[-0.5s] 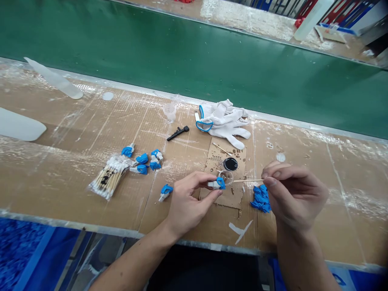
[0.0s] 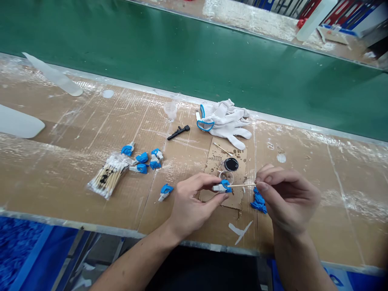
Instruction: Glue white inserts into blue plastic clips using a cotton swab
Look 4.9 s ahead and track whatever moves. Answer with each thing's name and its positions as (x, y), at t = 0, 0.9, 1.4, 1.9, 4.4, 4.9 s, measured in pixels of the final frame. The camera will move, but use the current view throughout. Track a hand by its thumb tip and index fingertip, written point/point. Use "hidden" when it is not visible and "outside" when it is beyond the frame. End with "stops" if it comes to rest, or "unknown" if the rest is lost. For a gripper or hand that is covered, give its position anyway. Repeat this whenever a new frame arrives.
wooden cotton swab: (242, 185) (237, 191) (240, 188) (233, 181) (233, 181) (229, 178)
blue clip with white insert: (166, 192) (166, 192) (166, 192) (166, 192) (181, 190) (207, 180)
left hand: (228, 193)/(225, 183) (228, 193)/(223, 185) (225, 194)/(221, 185) (218, 194)/(216, 184) (180, 195)/(187, 183) (209, 184)/(211, 175)
right hand: (256, 182)/(265, 187) (245, 194)/(248, 202) (254, 191)/(262, 198) (283, 187)/(287, 178) unknown

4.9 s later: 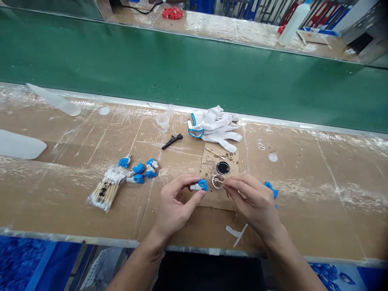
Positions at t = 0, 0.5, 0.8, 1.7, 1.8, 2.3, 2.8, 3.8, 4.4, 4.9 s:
wooden cotton swab: (221, 182) (227, 183) (228, 189) (241, 185) (225, 184) stops
blue clip with white insert: (200, 185) (204, 187) (206, 189) (204, 190) (205, 190) (207, 193) (230, 219) (231, 238) hidden hidden
blue clip with white insert: (151, 173) (151, 173) (151, 173) (151, 173) (151, 173) (151, 173) (151, 173) (151, 173) (145, 174) (167, 181)
small blue plastic cover: hidden hidden hidden hidden hidden hidden (257, 215) (235, 237) hidden hidden
left hand: (202, 189)/(203, 180) (207, 191)/(206, 184) (211, 194)/(209, 185) (209, 195)/(206, 185) (208, 195)/(206, 186) (206, 197)/(206, 189) (232, 224)/(234, 212) (231, 244)/(242, 244) (156, 171)/(154, 159) (167, 186)/(173, 171)
right hand: (228, 185)/(222, 187) (238, 184)/(240, 188) (238, 188)/(249, 195) (244, 186)/(253, 193) (232, 188)/(236, 191) (253, 192)/(248, 188) (254, 220)/(254, 210) (231, 255)/(222, 211) unknown

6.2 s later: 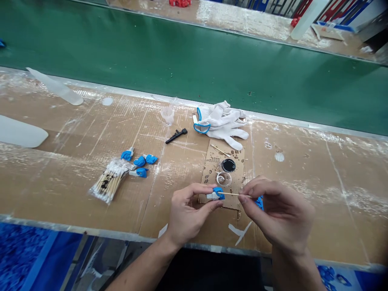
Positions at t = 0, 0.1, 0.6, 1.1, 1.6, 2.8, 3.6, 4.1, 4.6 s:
wooden cotton swab: (233, 194) (233, 195) (245, 192) (229, 183) stops
blue clip with white insert: (216, 194) (216, 194) (214, 194) (209, 194) (218, 203) (242, 234) (244, 247) hidden hidden
blue clip with white insert: (150, 159) (150, 159) (150, 159) (150, 159) (150, 159) (150, 159) (150, 159) (149, 160) (171, 178)
small blue plastic cover: hidden hidden hidden hidden hidden (252, 247) (253, 255) hidden hidden
left hand: (221, 202)/(216, 193) (221, 202)/(216, 193) (219, 201)/(213, 194) (214, 200)/(209, 193) (222, 209)/(221, 199) (241, 245)/(251, 242) (242, 257)/(256, 261) (148, 163)/(150, 153) (162, 172)/(170, 167)
right hand: (242, 196)/(250, 203) (241, 197)/(248, 205) (255, 195)/(264, 202) (291, 188)/(292, 184) (263, 195)/(254, 191) (249, 253)/(250, 221) (257, 278)/(246, 241) unknown

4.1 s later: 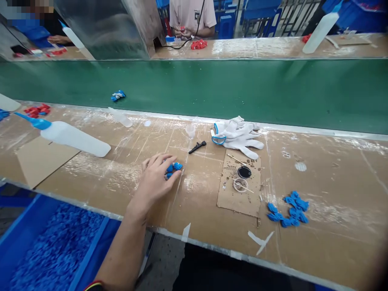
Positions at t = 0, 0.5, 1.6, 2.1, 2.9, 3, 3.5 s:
wooden cotton swab: (245, 188) (245, 188) (242, 183) (255, 190) (239, 195) (239, 197) (243, 188)
blue clip with white insert: (176, 167) (195, 178) (218, 189) (229, 196) (229, 198) (228, 199) (223, 196)
left hand: (175, 168)/(176, 160) (189, 172)/(194, 169) (221, 194)/(218, 181) (235, 203)/(229, 193) (238, 208)/(228, 198) (237, 208)/(228, 198) (227, 203)/(223, 192)

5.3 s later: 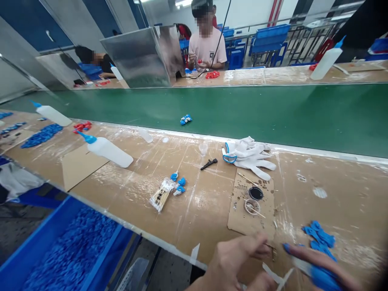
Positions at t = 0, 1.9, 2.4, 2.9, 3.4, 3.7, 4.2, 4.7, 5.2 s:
wooden cotton swab: (256, 212) (256, 212) (256, 212) (252, 208) (260, 207) (261, 210) (270, 203) (271, 206) (254, 208)
bunch of blue and white clips: (186, 120) hidden (190, 191) (190, 190) (188, 191) (181, 198) stops
blue clip with white insert: hidden hidden hidden hidden hidden (200, 207) (226, 195) (238, 208) (241, 211)
left hand: (272, 283)/(266, 237) (180, 138)/(183, 139) (198, 198)/(197, 192) (193, 195)/(193, 196) (190, 199)/(188, 194) (202, 209)/(201, 202) (229, 198)/(228, 194) (244, 216)/(236, 194) (247, 219)/(236, 190)

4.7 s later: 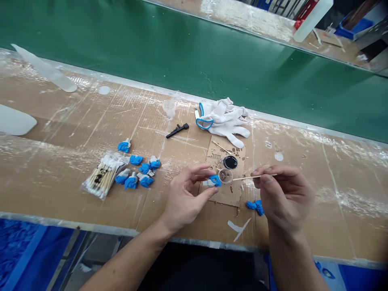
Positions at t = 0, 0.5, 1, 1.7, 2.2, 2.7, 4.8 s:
wooden cotton swab: (250, 177) (232, 181) (228, 185) (230, 181) stops
blue clip with white insert: (213, 181) (216, 185) (215, 185) (207, 181) (216, 199) (230, 205) hidden
small blue plastic cover: hidden hidden hidden hidden (281, 187) (247, 208) hidden
left hand: (218, 188)/(211, 166) (221, 190)/(213, 162) (219, 190)/(211, 161) (209, 186)/(206, 178) (216, 205)/(219, 196) (228, 213)/(235, 204) (169, 165)/(172, 153)
right hand: (261, 174)/(264, 175) (242, 179)/(246, 179) (236, 190)/(236, 187) (327, 203)/(325, 200) (279, 195)/(278, 192) (249, 213)/(251, 209) (283, 215)/(284, 207)

